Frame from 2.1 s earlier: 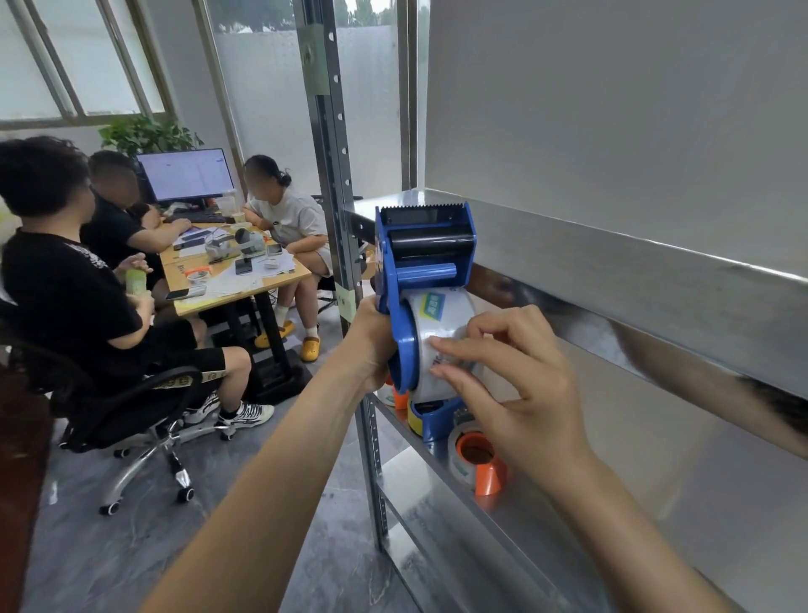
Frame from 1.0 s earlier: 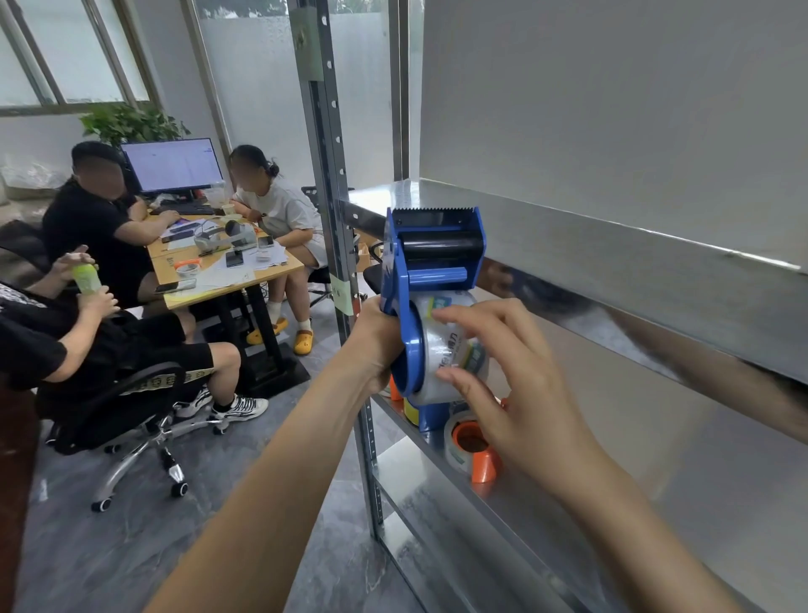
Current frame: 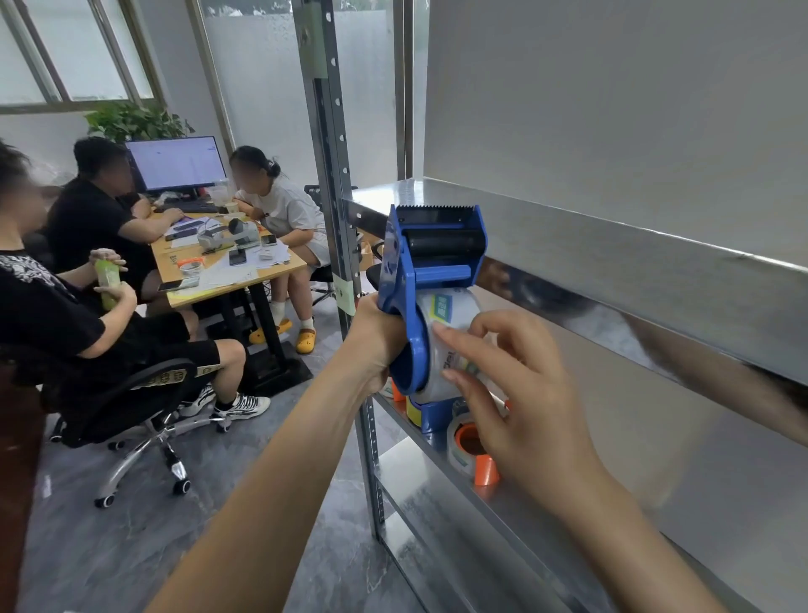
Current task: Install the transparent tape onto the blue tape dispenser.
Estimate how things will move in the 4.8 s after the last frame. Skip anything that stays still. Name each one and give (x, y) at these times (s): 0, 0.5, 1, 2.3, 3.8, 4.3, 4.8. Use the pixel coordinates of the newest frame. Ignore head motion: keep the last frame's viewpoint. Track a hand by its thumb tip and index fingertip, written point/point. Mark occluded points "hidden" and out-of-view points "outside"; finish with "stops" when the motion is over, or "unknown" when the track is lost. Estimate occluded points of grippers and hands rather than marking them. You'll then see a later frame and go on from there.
transparent tape roll: (447, 344) (452, 346) (452, 353) (466, 352) (464, 350) (466, 346) (467, 343)
left hand: (428, 297)/(438, 304) (424, 302)/(438, 308) (436, 309)/(442, 315) (433, 308)/(453, 329) (423, 311)/(443, 332) (423, 309)/(449, 326) (431, 306)/(451, 328)
right hand: (456, 357)/(445, 319) (450, 334)/(451, 341) (464, 349)/(462, 363) (477, 308)/(469, 319) (467, 265)/(469, 244) (491, 238)/(466, 229) (481, 277)/(487, 278)

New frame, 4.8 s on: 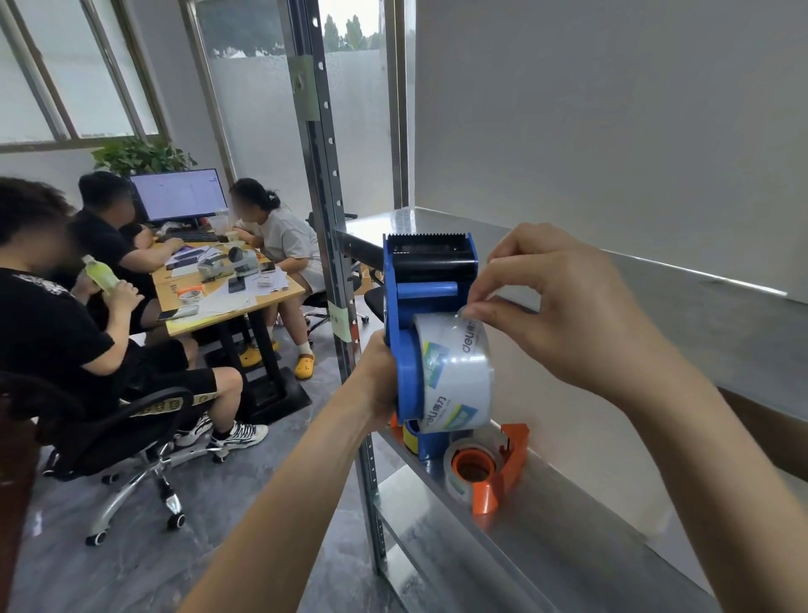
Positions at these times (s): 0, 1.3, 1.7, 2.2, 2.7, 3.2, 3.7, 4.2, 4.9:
blue tape dispenser: (414, 301) (420, 319) (417, 319) (440, 333) (440, 337) (453, 352) (441, 355) (433, 343) (443, 342)
transparent tape roll: (452, 372) (461, 393) (452, 392) (480, 407) (478, 411) (481, 428) (467, 429) (466, 417) (471, 415)
left hand: (419, 335)/(437, 357) (449, 359)/(456, 385) (444, 357)/(463, 364) (458, 374)/(470, 388) (458, 370)/(473, 375) (480, 393)/(486, 396) (467, 394)/(474, 392) (464, 375)/(477, 374) (469, 379)/(482, 376)
right hand: (461, 309)/(467, 310) (465, 267)/(470, 275) (442, 274)/(449, 281) (456, 296)/(487, 290) (459, 302)/(486, 302) (448, 267)/(484, 256) (461, 292)/(482, 292) (476, 323)/(469, 305) (492, 309)/(497, 322)

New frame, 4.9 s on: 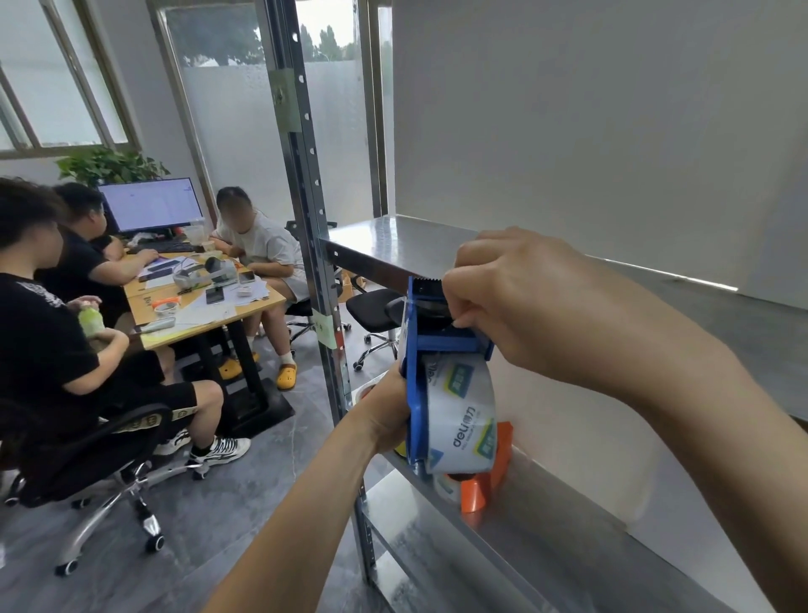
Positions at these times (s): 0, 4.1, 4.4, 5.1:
blue tape dispenser: (429, 344) hidden (379, 299) (381, 277)
transparent tape roll: (458, 412) hidden (400, 381) (393, 352)
right hand: (475, 310)/(481, 322) (419, 271)/(388, 288) (425, 287)/(382, 298) (429, 273)/(386, 272)

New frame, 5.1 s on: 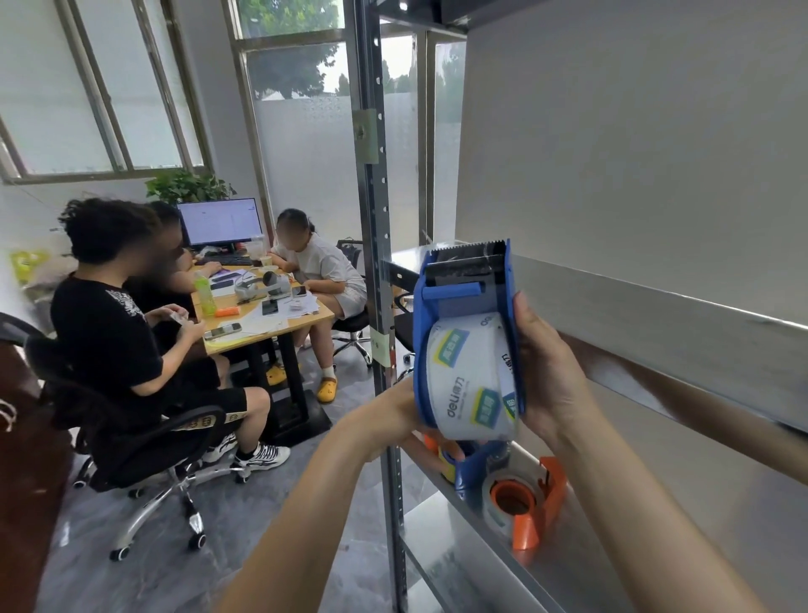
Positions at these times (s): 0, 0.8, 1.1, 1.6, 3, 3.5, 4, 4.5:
blue tape dispenser: (461, 303) (450, 326) (463, 350) (515, 420) (641, 553) stops
transparent tape roll: (470, 377) (436, 383) (439, 398) (484, 462) (609, 585) (605, 582) (609, 575) (602, 576)
left hand: (448, 432)/(469, 425) (421, 393)/(430, 369) (423, 399)/(448, 390) (470, 434)/(488, 445) (585, 549)/(603, 560) (568, 547)/(577, 562) (579, 557)/(578, 562) (563, 555)/(576, 564)
right hand: (512, 302)/(472, 300) (454, 315)/(460, 298) (465, 363)/(474, 316) (528, 453)/(529, 411) (656, 580)/(658, 550) (651, 574)/(653, 546) (657, 572)/(657, 547) (648, 560)/(651, 546)

